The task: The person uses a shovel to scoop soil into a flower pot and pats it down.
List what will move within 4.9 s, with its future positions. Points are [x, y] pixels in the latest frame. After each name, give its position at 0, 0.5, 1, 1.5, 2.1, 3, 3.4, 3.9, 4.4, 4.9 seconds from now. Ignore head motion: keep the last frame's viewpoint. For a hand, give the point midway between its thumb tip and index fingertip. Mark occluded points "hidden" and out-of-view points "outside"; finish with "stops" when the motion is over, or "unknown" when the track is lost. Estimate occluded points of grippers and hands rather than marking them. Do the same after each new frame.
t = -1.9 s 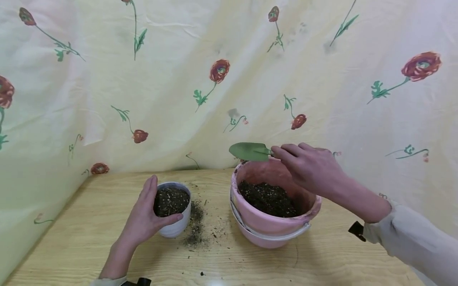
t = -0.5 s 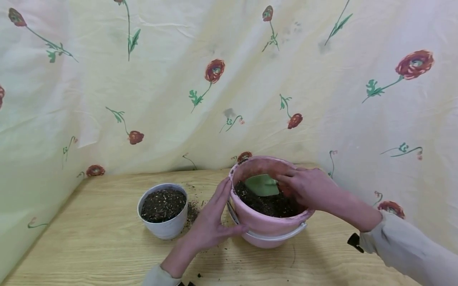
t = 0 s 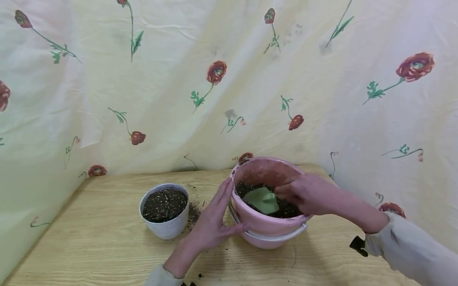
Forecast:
small green garden shovel: [266, 199] [269, 204] [269, 198] [267, 191] [271, 175] [255, 179] [230, 183] [204, 184] [186, 187] [181, 192]
right hand: [293, 199] [293, 206] [294, 199] [289, 195] [293, 183] [275, 191] [251, 192] [230, 197] [212, 195] [207, 200]

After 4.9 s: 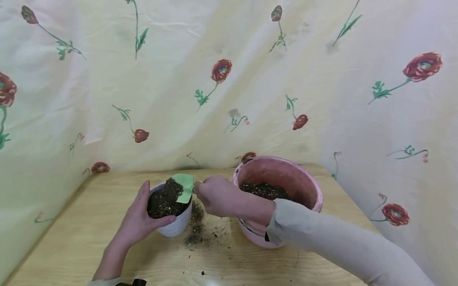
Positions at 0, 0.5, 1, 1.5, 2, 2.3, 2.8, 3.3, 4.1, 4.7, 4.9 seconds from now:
small green garden shovel: [185, 188] [181, 178] [183, 198] [176, 204] [170, 206] [171, 205] [178, 200] [178, 197] [177, 198] [166, 200] [164, 199]
right hand: [210, 197] [208, 183] [206, 217] [200, 223] [195, 223] [197, 222] [204, 213] [206, 214] [213, 202] [198, 208] [196, 204]

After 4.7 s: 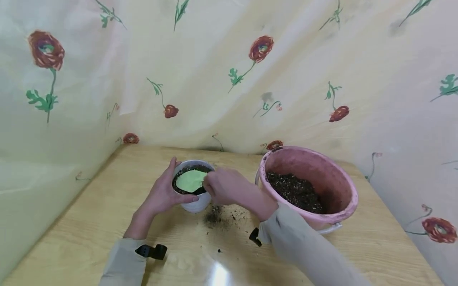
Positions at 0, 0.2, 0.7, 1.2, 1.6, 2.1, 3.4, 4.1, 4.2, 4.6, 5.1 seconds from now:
small green garden shovel: [195, 181] [193, 179] [211, 185] [209, 181] [211, 182] [209, 183] [198, 181] [201, 169] [201, 175] [200, 173] [204, 172]
right hand: [224, 192] [224, 188] [240, 185] [235, 177] [233, 179] [232, 173] [224, 175] [226, 174] [224, 182] [226, 189] [229, 191]

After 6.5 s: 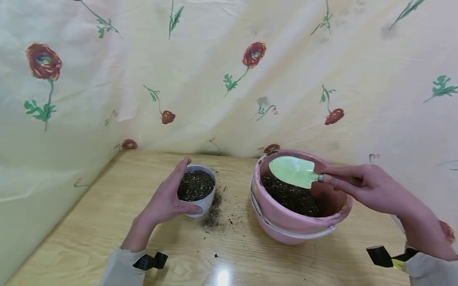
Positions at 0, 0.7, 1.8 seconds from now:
small green garden shovel: [301, 173] [296, 189] [289, 197]
right hand: [332, 179] [322, 190] [310, 197]

